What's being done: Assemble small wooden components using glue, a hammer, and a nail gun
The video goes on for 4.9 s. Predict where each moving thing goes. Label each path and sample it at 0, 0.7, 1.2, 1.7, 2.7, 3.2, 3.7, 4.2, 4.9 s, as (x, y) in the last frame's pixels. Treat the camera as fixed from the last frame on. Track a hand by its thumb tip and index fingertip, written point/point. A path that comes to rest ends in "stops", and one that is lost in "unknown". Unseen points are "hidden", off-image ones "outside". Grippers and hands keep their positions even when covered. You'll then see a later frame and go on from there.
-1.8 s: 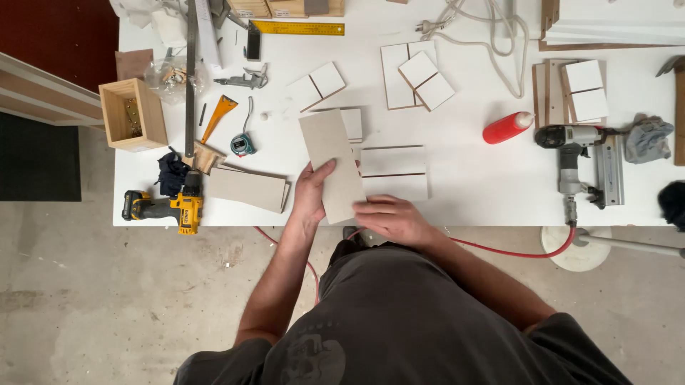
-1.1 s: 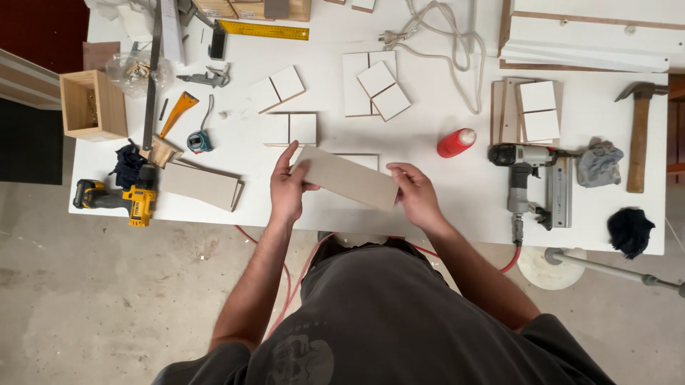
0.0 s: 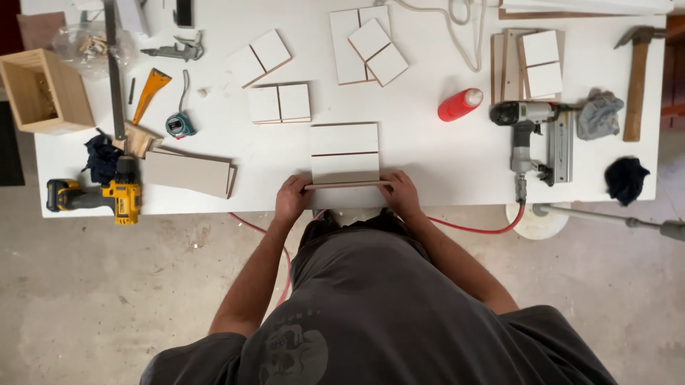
thin beige panel with brown back: (347, 185) (343, 182) (342, 182) (343, 181) (452, 161) (459, 164) (460, 162) (453, 169) (453, 169)
white grooved board: (345, 153) (345, 153) (345, 153) (345, 153) (349, 148) (348, 129) (346, 153) (360, 166) (386, 162)
red glue bottle: (459, 105) (459, 105) (459, 105) (459, 105) (459, 105) (459, 105) (459, 105) (467, 99) (523, 112)
left hand: (312, 189)/(310, 182) (311, 187)/(310, 181) (311, 187)/(310, 182) (311, 187)/(309, 182) (347, 187)/(357, 138) (342, 145)/(346, 135) (349, 161)/(349, 156) (357, 176)/(347, 160) (381, 180)/(371, 172)
right hand: (379, 184)/(383, 177) (377, 181)/(380, 177) (376, 180)/(381, 179) (374, 181)/(381, 178) (473, 169)/(477, 186) (469, 172)/(490, 184) (461, 163)/(477, 164) (453, 117)/(472, 100) (496, 122)/(528, 88)

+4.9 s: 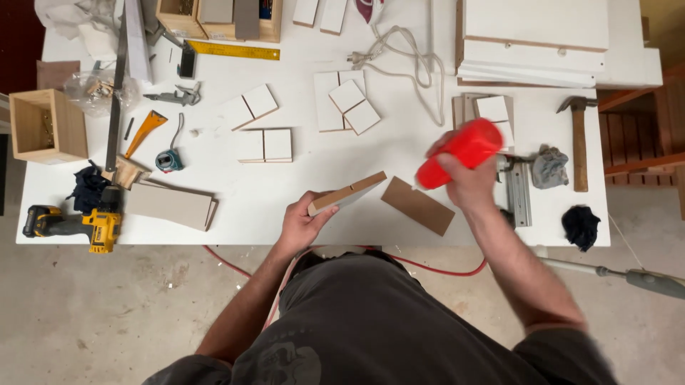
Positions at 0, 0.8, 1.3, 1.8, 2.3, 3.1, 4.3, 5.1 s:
white grooved board: (347, 194) (335, 211) (336, 215) (337, 217) (339, 218) (338, 209) (316, 197) (317, 197)
red glue bottle: (460, 153) (411, 190) (398, 188) (405, 184) (408, 191) (434, 163) (425, 143) (391, 146)
left hand: (339, 208)/(330, 200) (348, 216)/(343, 204) (349, 219)/(348, 206) (349, 221)/(349, 205) (350, 222)/(351, 207) (338, 215)/(350, 200) (327, 220)/(337, 203) (292, 219)/(281, 216)
right hand: (434, 159)/(459, 132) (390, 209)/(422, 163) (373, 203)/(404, 161) (386, 203)/(414, 156) (383, 208)/(411, 167) (447, 153)/(439, 135) (434, 133)/(416, 141) (354, 160)/(396, 123)

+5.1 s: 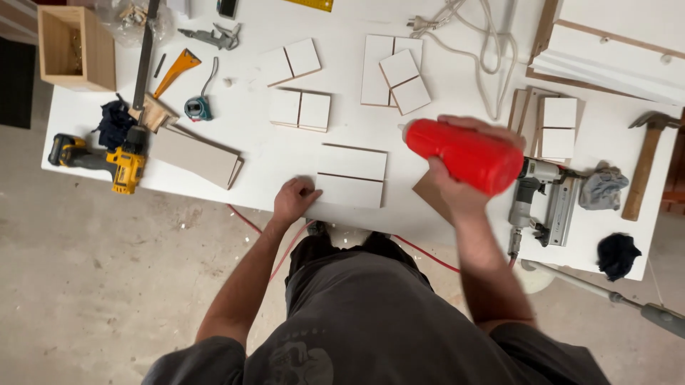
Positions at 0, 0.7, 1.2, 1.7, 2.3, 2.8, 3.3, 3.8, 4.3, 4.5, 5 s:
red glue bottle: (464, 153) (456, 152) (454, 130) stops
thin beige panel: outside outside outside outside (365, 75) (366, 229) (355, 183) (350, 169) stops
left hand: (321, 195)/(311, 189) (277, 130)/(274, 126) (271, 61)/(267, 63) outside (342, 116)/(328, 69) (372, 254)/(364, 237) (338, 193)/(336, 183) (316, 172)/(318, 164) (312, 171)/(318, 165) (310, 172)/(317, 166) (314, 171)/(323, 167)
right hand: (419, 161)/(480, 129) (469, 141)/(457, 143) (471, 137)/(437, 141) (395, 170)/(380, 183) (362, 126)/(385, 94) (374, 283)/(343, 236) (386, 190)/(387, 178) (381, 181)/(384, 173) stops

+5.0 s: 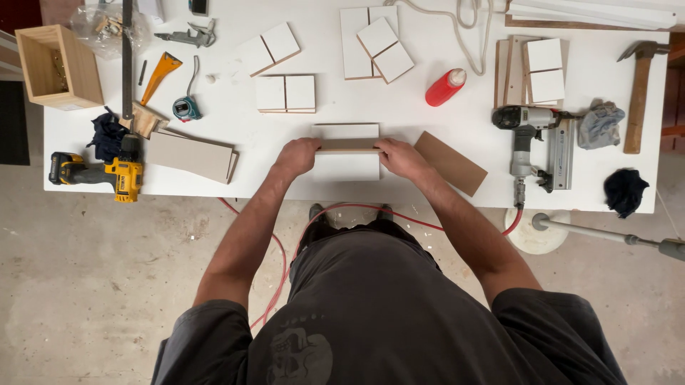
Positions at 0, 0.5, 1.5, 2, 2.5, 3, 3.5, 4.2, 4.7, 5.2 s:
left hand: (311, 153)/(319, 149) (315, 152)/(319, 152) (329, 153)/(326, 147) (315, 155)/(324, 151) (315, 152)/(326, 148) (317, 155)/(326, 149) (333, 156)/(334, 152) (337, 162)/(332, 152) (311, 129)/(307, 147) (328, 162)/(318, 151)
right hand: (380, 153)/(375, 146) (382, 153)/(372, 144) (380, 151)/(375, 146) (381, 148)/(371, 148) (382, 147)/(373, 147) (383, 149)/(373, 148) (345, 157)/(347, 152) (351, 126)/(356, 136) (382, 154)/(380, 142) (371, 154)/(379, 150)

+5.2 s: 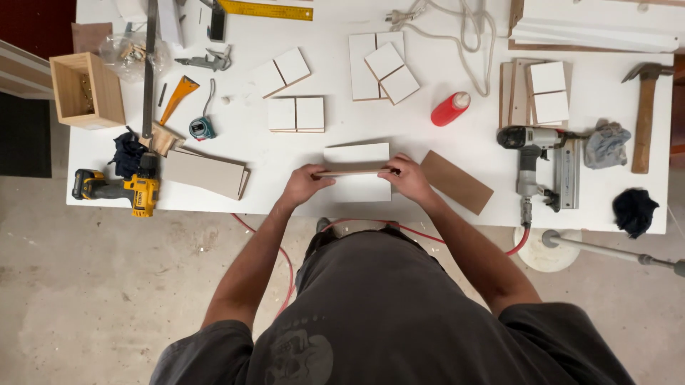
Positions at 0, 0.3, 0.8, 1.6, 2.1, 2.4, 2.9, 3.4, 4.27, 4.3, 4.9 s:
white grooved board: (358, 172) (359, 171) (348, 186) (358, 171) (353, 167) (351, 166) (352, 165) (361, 168) (373, 170) (373, 171) (356, 168)
thin beige panel: (352, 171) (342, 177) (328, 181) (350, 170) (354, 164) (352, 163) (358, 162) (362, 141) (362, 161) (362, 161) (357, 163)
left hand: (336, 182)/(327, 171) (350, 178)/(349, 171) (339, 185)/(339, 177) (348, 176)/(349, 169) (335, 140)/(329, 148) (309, 142)/(305, 153) (336, 173)/(337, 161) (353, 152)/(346, 120) (354, 179)/(352, 173) (353, 180)/(352, 174) (338, 173)/(335, 170)
right hand: (378, 175)/(386, 171) (349, 177)/(356, 175) (341, 132)/(342, 159) (356, 173)/(353, 167) (392, 168)/(387, 161) (405, 157)/(395, 156) (391, 179)/(389, 161) (370, 166)/(381, 174) (329, 110)/(349, 130) (329, 109)/(348, 129) (384, 171)/(379, 159)

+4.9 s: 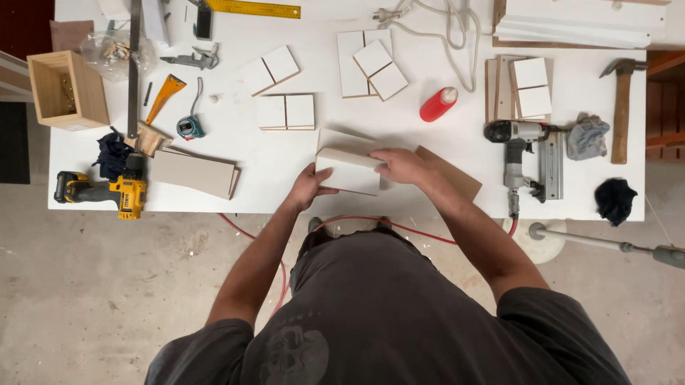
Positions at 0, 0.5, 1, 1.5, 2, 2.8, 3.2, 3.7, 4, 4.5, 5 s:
left hand: (331, 168)/(328, 166) (321, 180)/(304, 168) (336, 165)/(338, 167) (333, 167)/(338, 167) (333, 166)/(338, 167) (335, 167)/(339, 167) (338, 172)/(338, 166) (290, 185)/(291, 178) (323, 174)/(321, 159) (309, 160)/(309, 154) (314, 155)/(306, 163)
right hand: (377, 166)/(372, 154) (380, 161)/(377, 162) (362, 168)/(362, 166) (365, 168)/(364, 166) (368, 169)/(362, 168) (365, 167)/(361, 167) (357, 169)/(359, 166) (376, 147)/(375, 155) (325, 151)/(330, 155) (267, 144)/(290, 151) (256, 144)/(279, 154)

